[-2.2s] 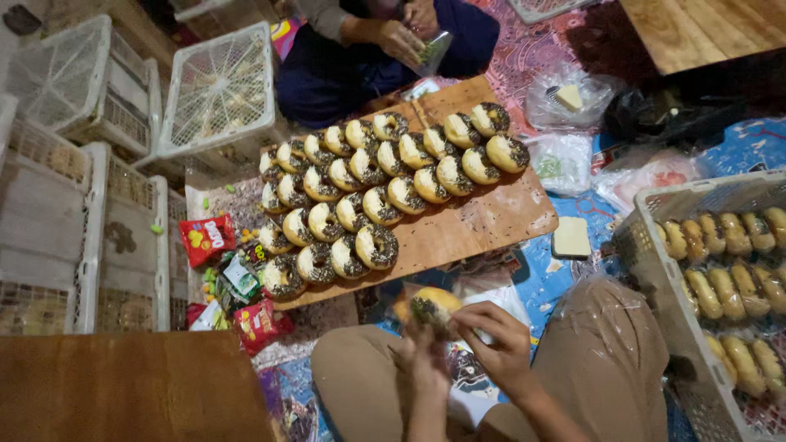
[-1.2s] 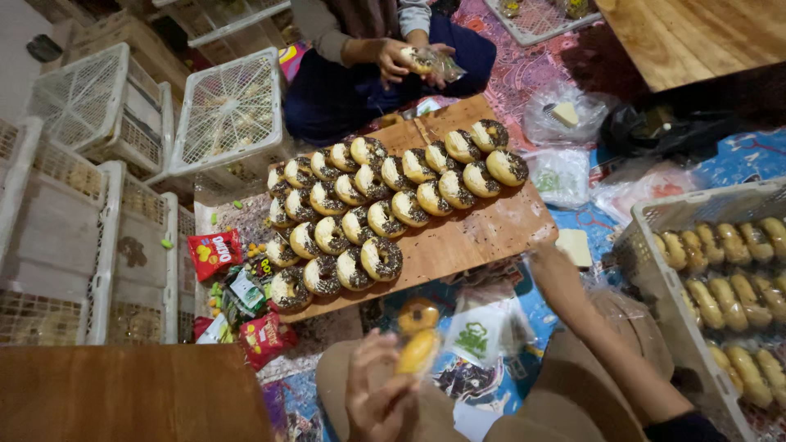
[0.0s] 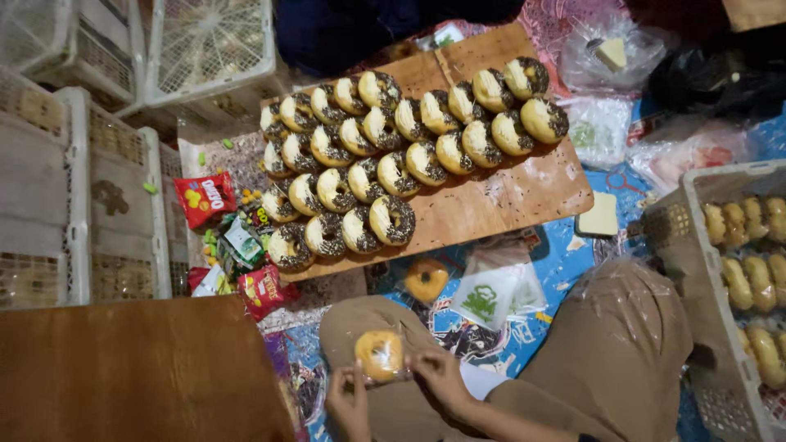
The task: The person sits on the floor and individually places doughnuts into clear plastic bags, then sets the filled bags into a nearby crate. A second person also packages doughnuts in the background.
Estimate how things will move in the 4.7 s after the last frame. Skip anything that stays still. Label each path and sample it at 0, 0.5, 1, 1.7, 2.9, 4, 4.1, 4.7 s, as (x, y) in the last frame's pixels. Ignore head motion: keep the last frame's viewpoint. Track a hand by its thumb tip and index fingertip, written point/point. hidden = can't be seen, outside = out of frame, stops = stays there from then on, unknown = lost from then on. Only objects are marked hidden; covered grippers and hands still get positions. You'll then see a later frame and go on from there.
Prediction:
bagged doughnut: (379, 355) (422, 291) stops
chocolate sprinkle and cheese doughnut: (392, 220) (392, 220) (392, 220) (424, 220) (435, 341) (519, 339) (512, 352) (419, 347)
clear plastic bag with green logo: (483, 298) (477, 310) (514, 299) (336, 324) (425, 346) (530, 357) (525, 374) (423, 353)
left hand: (359, 365)/(360, 373) (406, 281)/(399, 284) (529, 331)/(532, 315) (315, 328)/(329, 313) (402, 342)/(396, 290) (494, 362)/(487, 360) (485, 360)/(487, 352) (385, 323)/(384, 320)
right hand: (406, 362)/(409, 375) (487, 298)/(491, 288) (513, 331)/(505, 303) (432, 241)/(453, 211) (446, 363)/(452, 313) (507, 375)/(501, 358) (494, 375)/(494, 359) (435, 308)/(439, 316)

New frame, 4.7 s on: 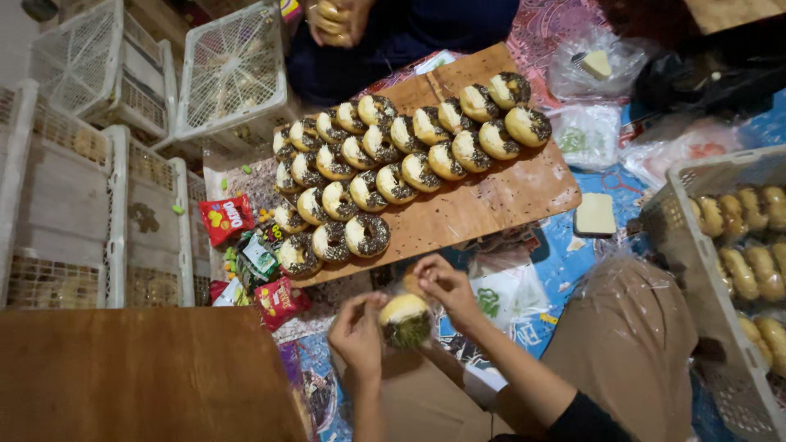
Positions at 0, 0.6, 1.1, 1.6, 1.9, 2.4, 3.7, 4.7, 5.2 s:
bagged doughnut: (419, 282) hidden hidden (422, 393) (489, 348) outside hidden hidden hidden
bagged doughnut: hidden hidden hidden (414, 369) (486, 323) outside hidden hidden hidden
bagged doughnut: hidden hidden hidden (404, 346) (485, 301) outside hidden hidden hidden
chocolate sprinkle and cheese doughnut: (405, 320) (423, 274) (423, 284) (432, 412) (499, 371) outside hidden hidden hidden
chocolate sprinkle and cheese doughnut: (367, 235) (367, 235) (367, 235) (367, 235) (367, 235) (367, 235) (367, 235) (367, 235) (421, 265)
clear plastic bag with green logo: (405, 322) (423, 276) (423, 285) (432, 412) (499, 371) outside hidden hidden hidden
clear plastic bag with green logo: hidden (493, 289) (493, 289) (493, 289) (493, 289) (493, 289) (477, 290) (316, 338) (369, 303)
left hand: (374, 302)/(374, 300) (409, 275)/(396, 273) (419, 306)/(404, 271) (446, 435)/(378, 348) (493, 423)/(462, 306) (542, 326)/(535, 269) (470, 292)/(451, 277) (286, 345)/(297, 329) (335, 306)/(356, 284)
right hand: (422, 288)/(428, 296) (427, 280)/(446, 276) (424, 297)/(439, 267) (429, 417)/(415, 347) (508, 393)/(499, 327) outside (489, 305)/(479, 301) (407, 245)/(417, 204) (412, 287)/(433, 250)

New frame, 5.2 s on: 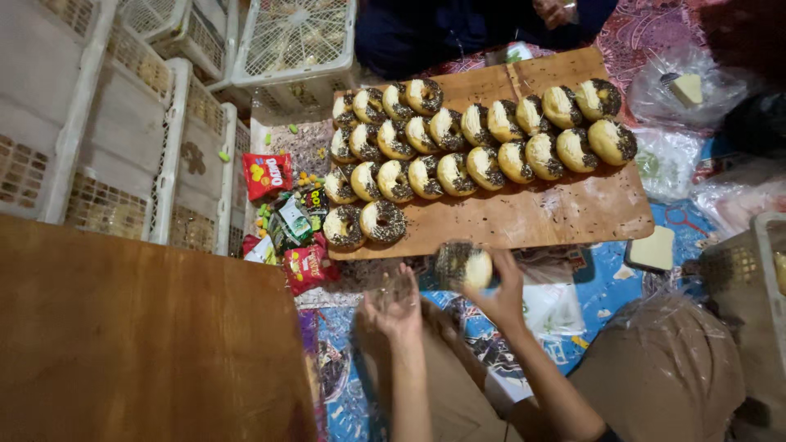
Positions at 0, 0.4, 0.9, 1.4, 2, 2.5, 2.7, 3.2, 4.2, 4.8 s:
chocolate sprinkle and cheese doughnut: (463, 266) (431, 307) (467, 296) (524, 340) (481, 340) (478, 338) (474, 335) (460, 352) (431, 281) (431, 281)
clear plastic bag with green logo: (391, 295) (420, 303) (456, 294) (514, 340) (477, 340) (473, 340) (469, 337) (456, 352) (431, 282) (431, 282)
clear plastic bag with green logo: hidden hidden hidden hidden hidden hidden hidden (528, 307) (505, 296) (511, 272)
left hand: (366, 292)/(388, 273) (399, 300)/(401, 269) (469, 305)/(468, 270) (507, 342)/(495, 331) (478, 372)/(475, 361) (486, 360)/(484, 351) (481, 357)/(481, 348) (433, 312)/(435, 308) (493, 296)/(485, 275) (519, 309)/(527, 294)
right hand: (456, 286)/(482, 253) (444, 336)/(453, 288) (502, 325)/(518, 290) (550, 337)/(532, 312) (591, 261)/(592, 252) (500, 371)/(498, 356) (497, 371)/(489, 360) (522, 349)/(489, 292) (505, 295)/(509, 287) (515, 317)/(505, 289)

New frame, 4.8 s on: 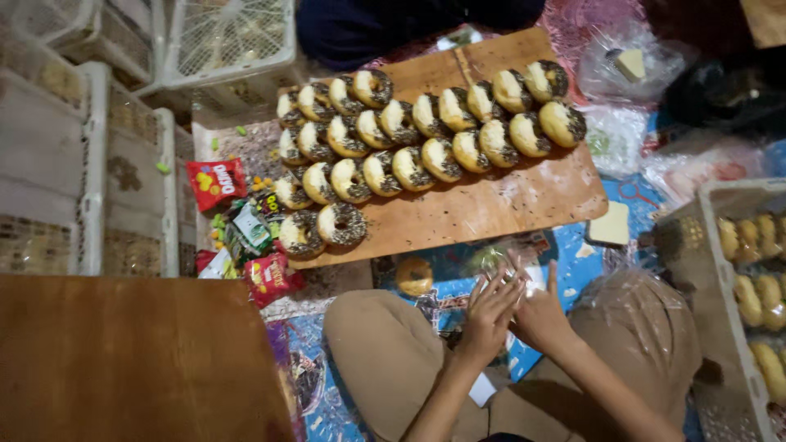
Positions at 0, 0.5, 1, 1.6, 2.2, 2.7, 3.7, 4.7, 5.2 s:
chocolate sprinkle and cheese doughnut: (341, 225) (341, 225) (393, 227) (396, 304) (371, 306) (496, 383) (443, 344) (414, 269) (401, 287)
clear plastic bag with green logo: (497, 264) (342, 302) (297, 339) (343, 315) (362, 307) (496, 386) (444, 348) (414, 269) (401, 287)
clear plastic bag with green logo: hidden (517, 309) (517, 309) (517, 309) (517, 309) (517, 309) (517, 309) (510, 303) (427, 300)
left hand: (507, 304)/(514, 288) (317, 308)/(336, 297) (270, 339)/(282, 322) (312, 314)/(325, 288) (370, 321)/(369, 276) (478, 342)/(465, 328) (421, 297)/(424, 298) (440, 275)/(430, 265) (426, 298)/(410, 272)
right hand: (503, 310)/(492, 282) (371, 379)/(340, 317) (404, 243)/(421, 192) (408, 326)/(412, 282) (422, 329)/(410, 302) (510, 340)/(500, 309) (481, 327)/(466, 297) (508, 299)/(510, 301) (437, 331)/(435, 275)

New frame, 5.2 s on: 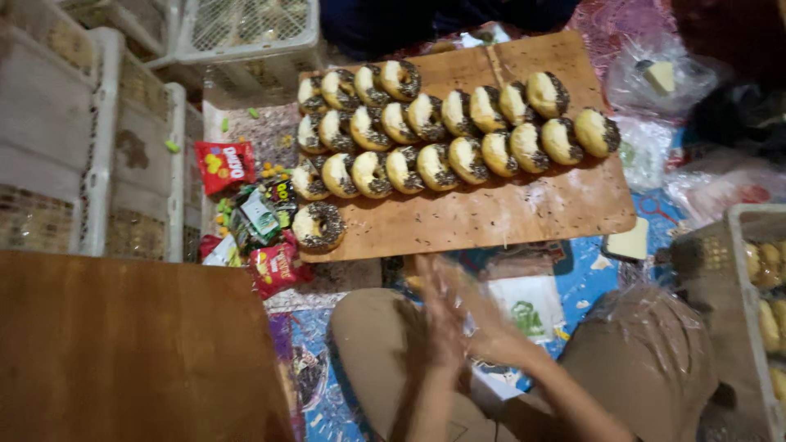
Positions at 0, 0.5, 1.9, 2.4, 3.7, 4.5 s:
chocolate sprinkle and cheese doughnut: (318, 227) (331, 229) (453, 302) (442, 293) (478, 323) (409, 286)
clear plastic bag with green logo: (452, 301) (291, 336) (444, 305) (451, 306) (505, 339) (411, 287)
clear plastic bag with green logo: (526, 311) (526, 311) (526, 311) (526, 311) (526, 311) (512, 301)
left hand: (442, 298)/(425, 270) (270, 338)/(275, 328) (424, 304)/(411, 256) (457, 323)/(461, 261) (467, 337)/(463, 344) (388, 293)/(383, 300)
right hand: (452, 332)/(453, 275) (329, 257)/(329, 198) (461, 336)/(485, 288) (499, 332)/(492, 299) (560, 297)/(551, 263) (496, 301)/(499, 289)

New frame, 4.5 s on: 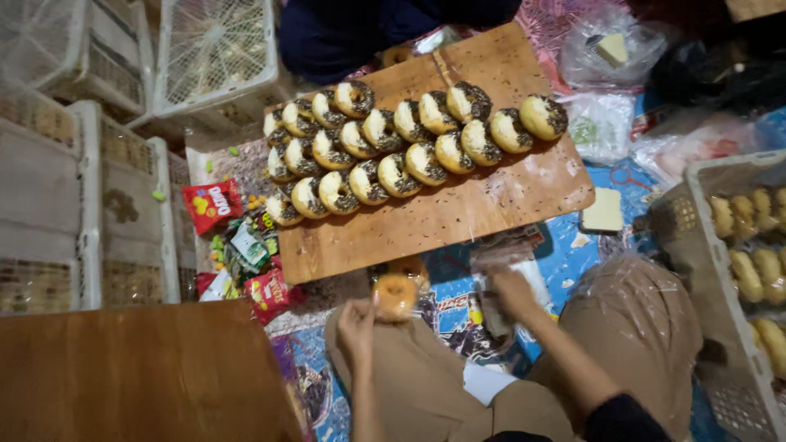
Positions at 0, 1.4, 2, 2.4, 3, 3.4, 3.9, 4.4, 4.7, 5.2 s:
chocolate sprinkle and cheese doughnut: (394, 296) (406, 278) (406, 278) (406, 278) (406, 278) (406, 278) (406, 278) (406, 278) hidden hidden
chocolate sprinkle and cheese doughnut: (543, 117) (560, 146) (513, 219) (442, 291) (490, 356) (479, 306) (433, 354) (407, 360) (413, 280) (411, 303)
clear plastic bag with green logo: (394, 296) (406, 278) (406, 278) (406, 278) (406, 278) (406, 278) (406, 278) (406, 278) hidden hidden
clear plastic bag with green logo: (501, 295) (375, 286) (397, 281) (437, 287) (490, 354) (481, 312) (435, 355) (406, 360) (412, 279) (409, 303)
left hand: (374, 306)/(370, 313) (348, 283)/(362, 266) (364, 282)/(392, 256) (399, 290)/(419, 257) (479, 313)/(481, 302) (472, 340)/(464, 334) (399, 314)/(404, 314) (385, 370)/(385, 377) (399, 277)/(383, 279) (409, 317)/(377, 284)
right hand: (483, 297)/(485, 285) (542, 157)/(607, 113) (504, 237)/(541, 210) (450, 324)/(467, 267) (502, 335)/(485, 313) (485, 344)/(477, 331) (506, 315)/(478, 272) (429, 359)/(437, 378) (421, 271)/(435, 279) (419, 321)/(417, 284)

